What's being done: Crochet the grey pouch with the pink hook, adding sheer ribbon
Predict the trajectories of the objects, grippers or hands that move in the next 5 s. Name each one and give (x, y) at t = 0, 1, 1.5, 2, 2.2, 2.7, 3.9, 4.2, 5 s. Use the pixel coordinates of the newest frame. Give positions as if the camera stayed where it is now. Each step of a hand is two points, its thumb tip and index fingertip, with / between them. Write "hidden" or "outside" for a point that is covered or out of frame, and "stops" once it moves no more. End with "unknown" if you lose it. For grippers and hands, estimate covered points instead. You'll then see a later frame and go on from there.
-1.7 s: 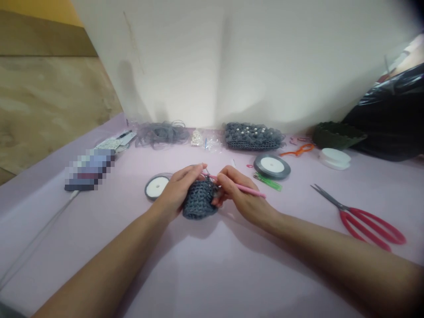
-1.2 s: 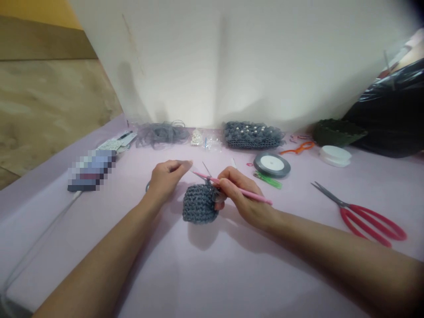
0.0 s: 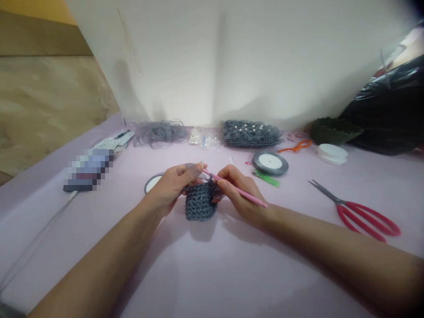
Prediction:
grey crocheted pouch: (201, 201) (202, 197) (202, 199) (203, 194) (202, 195) (192, 207) (197, 196) (197, 195) (191, 199)
pink crochet hook: (234, 187) (236, 184) (235, 187) (234, 185) (236, 186) (233, 195) (239, 181) (240, 182) (229, 176)
left hand: (204, 165)/(209, 170) (198, 160)/(205, 161) (219, 189)/(206, 158) (217, 193)/(200, 151) (219, 189)/(199, 153) (214, 198)/(204, 161) (196, 159)/(200, 156) (199, 163)/(197, 152) (211, 184)/(200, 156)
right hand: (217, 180)/(219, 185) (221, 175)/(222, 182) (220, 179)/(220, 186) (221, 177)/(222, 186) (221, 176)/(222, 185) (223, 193)/(214, 198) (223, 171)/(221, 183) (222, 173)/(221, 184) (229, 161)/(217, 176)

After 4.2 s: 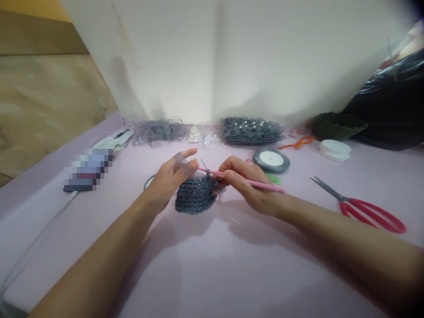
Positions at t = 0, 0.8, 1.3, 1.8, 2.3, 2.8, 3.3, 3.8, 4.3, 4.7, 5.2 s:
grey crocheted pouch: (196, 194) (191, 198) (189, 197) (191, 197) (197, 194) (201, 193) (196, 207) (188, 201) (189, 203) (201, 204) (200, 195)
pink crochet hook: (240, 180) (228, 174) (226, 173) (236, 184) (235, 197) (224, 199) (225, 197) (229, 197) (233, 185) (225, 187) (231, 180)
left hand: (198, 161)/(197, 150) (210, 183)/(200, 154) (210, 182)/(195, 154) (209, 184)/(193, 151) (204, 185)/(195, 151) (208, 179)/(193, 153) (212, 194)/(213, 172) (203, 190)/(203, 169) (204, 194)/(211, 177) (221, 189)/(221, 176) (211, 188)/(207, 160)
right hand: (222, 171)/(221, 182) (229, 159)/(217, 174) (226, 160)/(218, 174) (220, 174)/(218, 191) (219, 187)/(208, 190) (209, 191)/(213, 193) (215, 197)/(214, 197) (216, 195)/(214, 198) (219, 182)/(210, 187) (210, 182)/(215, 191) (217, 174)/(219, 186)

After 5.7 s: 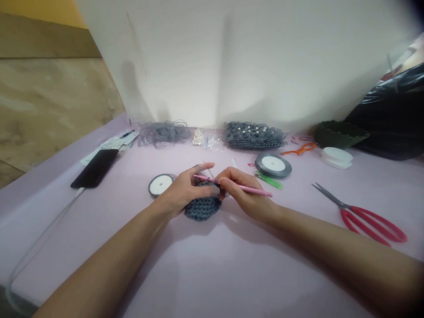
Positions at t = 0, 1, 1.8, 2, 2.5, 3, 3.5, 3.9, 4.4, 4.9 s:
grey crocheted pouch: (203, 202) (204, 196) (210, 201) (205, 200) (199, 196) (205, 197) (206, 204) (199, 201) (188, 201) (184, 202)
pink crochet hook: (233, 185) (236, 187) (233, 188) (238, 188) (243, 188) (237, 191) (239, 191) stops
left hand: (220, 189)/(215, 165) (220, 189)/(209, 164) (225, 187)/(222, 175) (218, 190)/(221, 176) (210, 184)/(216, 175) (217, 188)/(210, 168) (220, 193)/(220, 173) (212, 190)/(214, 171) (199, 193)/(212, 177) (193, 196)/(205, 189)
right hand: (220, 180)/(223, 190) (224, 180)/(223, 188) (222, 185)/(225, 188) (227, 185)/(229, 189) (228, 187)/(228, 186) (223, 188)/(223, 189) (225, 190)/(227, 190) stops

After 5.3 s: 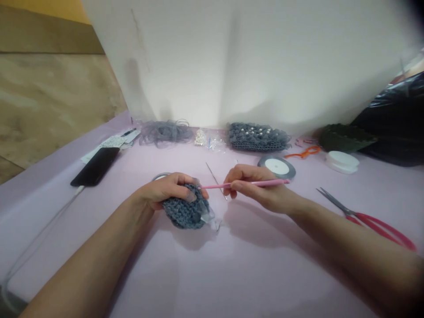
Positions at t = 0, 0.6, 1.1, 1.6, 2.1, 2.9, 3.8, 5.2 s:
grey crocheted pouch: (187, 207) (209, 203) (211, 198) (213, 194) (208, 195) (210, 190) (206, 195) (201, 192)
pink crochet hook: (245, 185) (234, 182) (237, 179) (243, 176) (248, 178) (248, 192) (245, 193) (250, 183)
left hand: (197, 200)/(206, 196) (217, 194)/(220, 189) (222, 191)/(225, 196) (209, 173)/(208, 157) (208, 179)/(203, 153) (208, 180)/(202, 149) (210, 176)/(206, 159) (201, 174)/(206, 156)
right hand: (230, 184)/(229, 193) (220, 175)/(224, 189) (224, 171)/(227, 184) (232, 167)/(231, 181) (237, 171)/(229, 183) (230, 182)/(226, 190) (230, 190)/(232, 193) (234, 177)/(230, 188)

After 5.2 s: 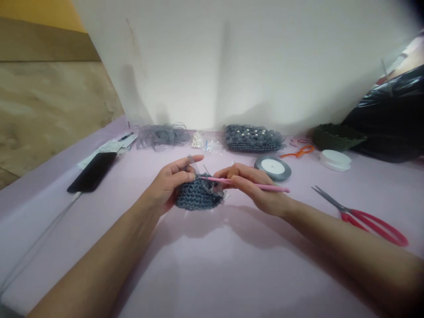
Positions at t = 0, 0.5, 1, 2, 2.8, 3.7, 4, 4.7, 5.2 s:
grey crocheted pouch: (198, 194) (203, 198) (205, 200) (211, 202) (207, 209) (192, 201) (186, 203) (197, 209) (202, 198)
pink crochet hook: (245, 184) (247, 178) (237, 185) (228, 193) (236, 195) (241, 193) (240, 193) (235, 184) (236, 176)
left hand: (197, 176)/(203, 159) (206, 180)/(212, 164) (210, 181)/(211, 161) (217, 180)/(206, 162) (222, 191)/(218, 169) (202, 184)/(208, 168) (191, 187)/(208, 172) (203, 196)/(213, 179) (210, 186)/(210, 168)
right hand: (230, 179)/(226, 190) (233, 171)/(231, 184) (225, 177)/(224, 188) (219, 190)/(225, 196) (224, 197)/(226, 197) (228, 194)/(226, 193) (228, 196)/(226, 196) (227, 177)/(228, 190) (221, 169)/(222, 182)

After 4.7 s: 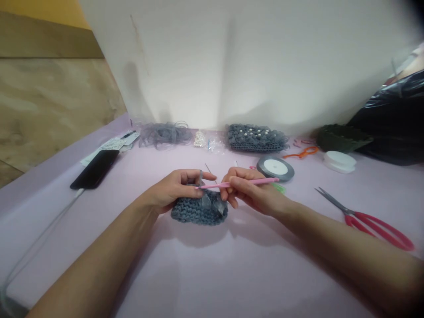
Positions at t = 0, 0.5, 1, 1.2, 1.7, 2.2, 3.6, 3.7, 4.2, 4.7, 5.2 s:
grey crocheted pouch: (199, 208) (205, 197) (247, 198) (285, 185) (268, 202) (273, 201) (311, 166) (310, 166) (309, 166) (307, 172) (306, 167)
pink crochet hook: (238, 184) (239, 176) (274, 160) (334, 136) (301, 157) (304, 157) outside outside (416, 116) (398, 121) (400, 117)
spool of sheer grey ribbon: (169, 190) (169, 190) (169, 190) (169, 190) (169, 190) (169, 190) (178, 182) (179, 182) (173, 168) (181, 171) (178, 150)
left hand: (206, 195)/(215, 178) (213, 186)/(213, 167) (178, 156)/(181, 157) (147, 142)/(151, 145) (241, 176)/(237, 152) (217, 174)/(219, 159) (169, 193)/(183, 184) (171, 183)/(182, 173) (172, 187)/(183, 168) (179, 171)/(190, 161) (168, 168)/(179, 150)
right hand: (230, 177)/(231, 189) (225, 169)/(225, 181) (255, 152)/(261, 169) (306, 125)/(307, 149) (280, 145)/(285, 169) (282, 145)/(287, 167) (360, 96)/(350, 123) (361, 98)/(350, 125) (354, 100)/(343, 127) (345, 104)/(338, 132) (345, 101)/(342, 130)

